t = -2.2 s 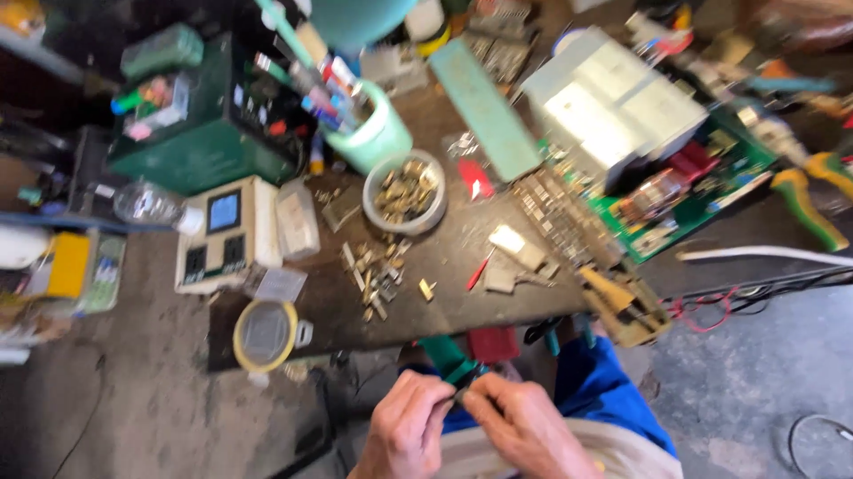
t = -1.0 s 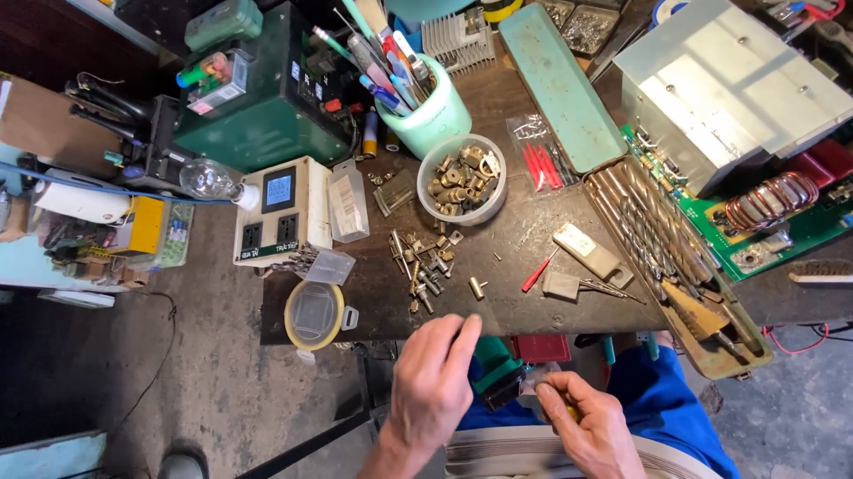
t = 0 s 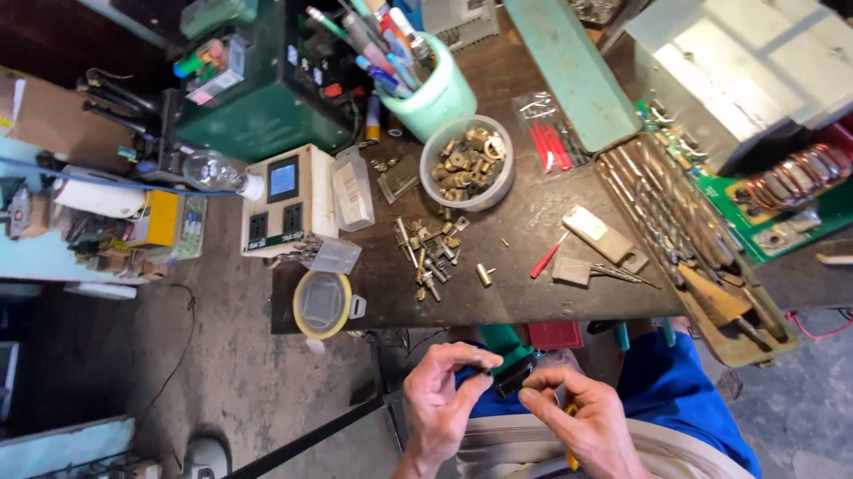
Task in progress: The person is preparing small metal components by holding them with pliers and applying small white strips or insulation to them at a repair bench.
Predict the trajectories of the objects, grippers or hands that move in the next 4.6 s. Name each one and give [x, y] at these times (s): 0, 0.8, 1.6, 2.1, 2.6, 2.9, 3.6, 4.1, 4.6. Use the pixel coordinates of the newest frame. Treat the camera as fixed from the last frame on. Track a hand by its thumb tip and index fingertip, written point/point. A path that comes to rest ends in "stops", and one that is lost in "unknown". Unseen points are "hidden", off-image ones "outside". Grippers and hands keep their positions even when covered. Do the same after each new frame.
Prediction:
yellow utility knife: [572, 436] [553, 440] [589, 448] [554, 440] [729, 436] outside hidden hidden hidden
small dark metal tube: [486, 371] [501, 372] [494, 363] [485, 360] [481, 337] [483, 281] [480, 265] [522, 358] [494, 362]
left hand: [490, 374]/[484, 359] [504, 371]/[499, 367] [496, 364]/[485, 366] [487, 360]/[477, 365] [483, 349]/[485, 333] [491, 280]/[492, 268] [480, 270]/[490, 261] [522, 358]/[532, 357] [487, 371]/[498, 369]
right hand: [524, 398]/[527, 393] [508, 369]/[507, 375] [579, 391]/[553, 389] [560, 430]/[530, 441] [741, 418]/[716, 397] outside unknown

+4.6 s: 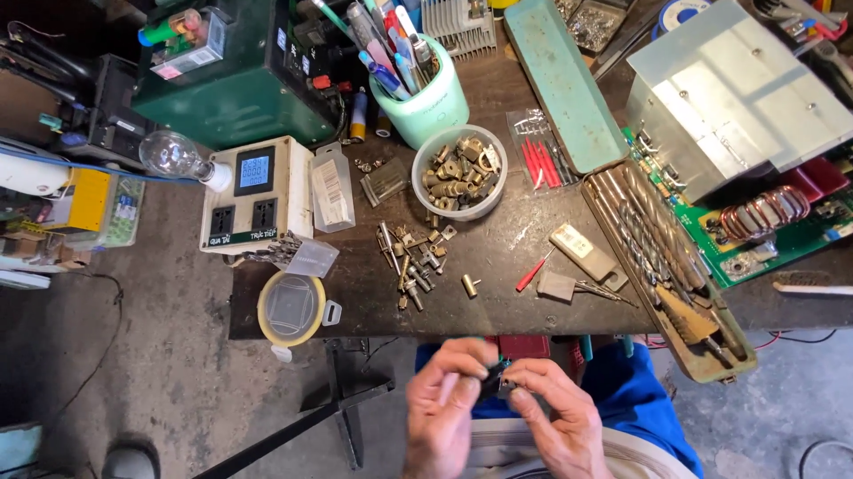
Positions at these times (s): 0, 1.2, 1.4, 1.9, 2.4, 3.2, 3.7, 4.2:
small dark metal tube: [485, 374] [491, 401] [493, 402] [510, 412] [501, 410] [492, 391] [456, 354] [442, 351]
left hand: [479, 383]/[489, 381] [489, 407]/[490, 391] [493, 413]/[491, 394] [511, 421]/[506, 407] [506, 413]/[507, 392] [484, 396]/[497, 381] [460, 353]/[464, 344] [448, 349]/[451, 340]
right hand: [514, 396]/[502, 384] [509, 407]/[501, 390] [508, 406]/[501, 389] [510, 417]/[500, 404] [503, 412]/[489, 400] [494, 401]/[493, 394] [525, 331]/[520, 307] [509, 273]/[512, 271]

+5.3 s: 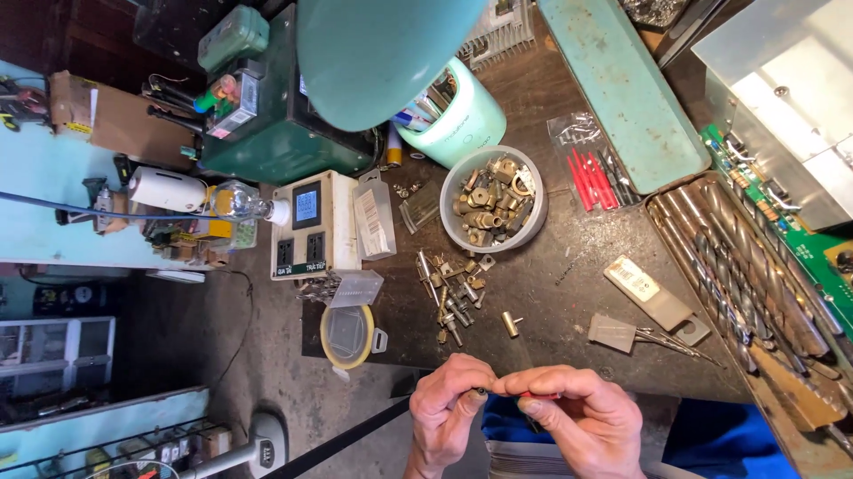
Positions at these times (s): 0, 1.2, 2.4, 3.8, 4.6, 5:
small red-handled needle tool: [533, 397] [531, 398] [540, 374] hidden [538, 329] [538, 329]
small dark metal tube: [480, 391] [488, 392] [496, 361] [472, 373] [484, 437] [485, 443]
left hand: [480, 391]/[496, 385] [489, 395]/[498, 383] [489, 367]/[498, 353] [473, 374]/[476, 368] [474, 430]/[478, 422] [472, 442]/[476, 427]
right hand: [526, 408]/[532, 389] [527, 410]/[530, 393] [536, 386]/[542, 376] [544, 364]/[538, 339] [491, 450]/[482, 428] [492, 453]/[486, 434]

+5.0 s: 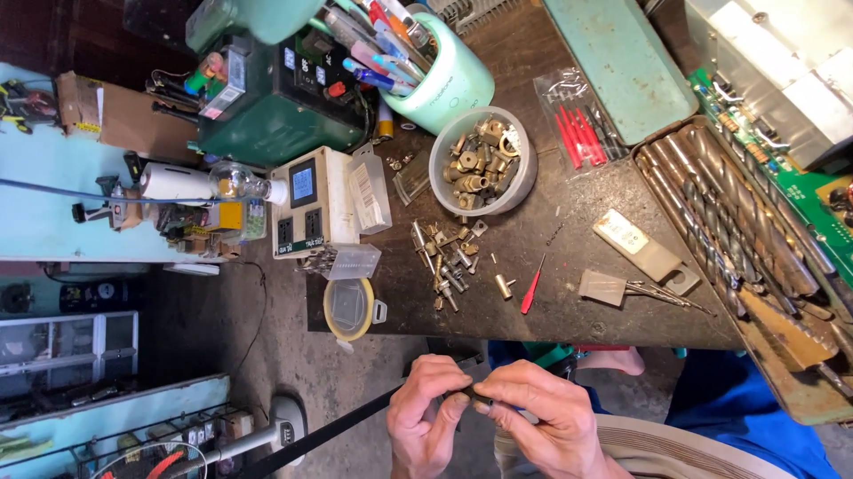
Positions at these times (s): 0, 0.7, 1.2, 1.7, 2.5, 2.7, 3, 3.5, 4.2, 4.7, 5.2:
small red-handled needle tool: [530, 290] [530, 290] [530, 290] [518, 317] [497, 359] [500, 359] [502, 361] [504, 360] [504, 344] [528, 310] [526, 297]
small dark metal tube: [476, 395] [477, 398] [472, 365] [455, 357] [468, 363] [470, 367] [472, 369] [475, 367] [474, 353] [453, 347] [459, 330]
left hand: [463, 394]/[468, 381] [459, 411]/[462, 395] [465, 380]/[473, 364] [455, 370]/[470, 352] [472, 385]/[480, 357] [474, 388]/[483, 360] [475, 389]/[486, 363] [479, 386]/[490, 364] [471, 366]/[481, 349] [451, 347]/[462, 339] [454, 340]/[463, 324]
right hand: [483, 405]/[477, 388] [485, 401]/[486, 392] [526, 375]/[524, 360] [539, 324]/[516, 295] [491, 373]/[484, 369] [494, 379]/[490, 374] [498, 381]/[495, 377] [501, 382]/[498, 376] [499, 359]/[498, 355] [520, 322]/[520, 307] [525, 316]/[518, 298]

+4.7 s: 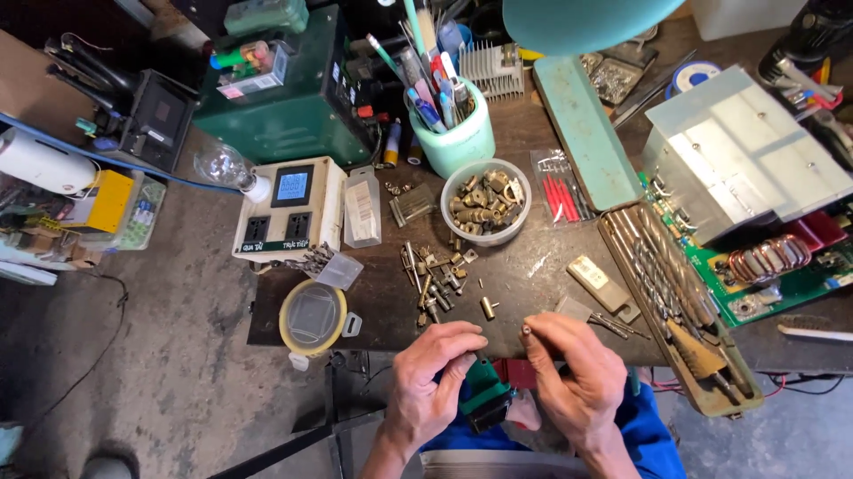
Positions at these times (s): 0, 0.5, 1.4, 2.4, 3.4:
small red-handled needle tool: [525, 331] [519, 322] [503, 307] [522, 305] [521, 312]
small dark metal tube: [476, 351] [472, 341] [468, 331] [486, 330] [473, 472]
left hand: [474, 352]/[486, 344] [468, 349]/[475, 336] [469, 345]/[471, 333] [474, 336]/[478, 326] [469, 470]/[478, 464]
right hand: [530, 336]/[532, 322] [527, 334]/[525, 317] [509, 323]/[519, 318] [534, 327]/[539, 314] outside

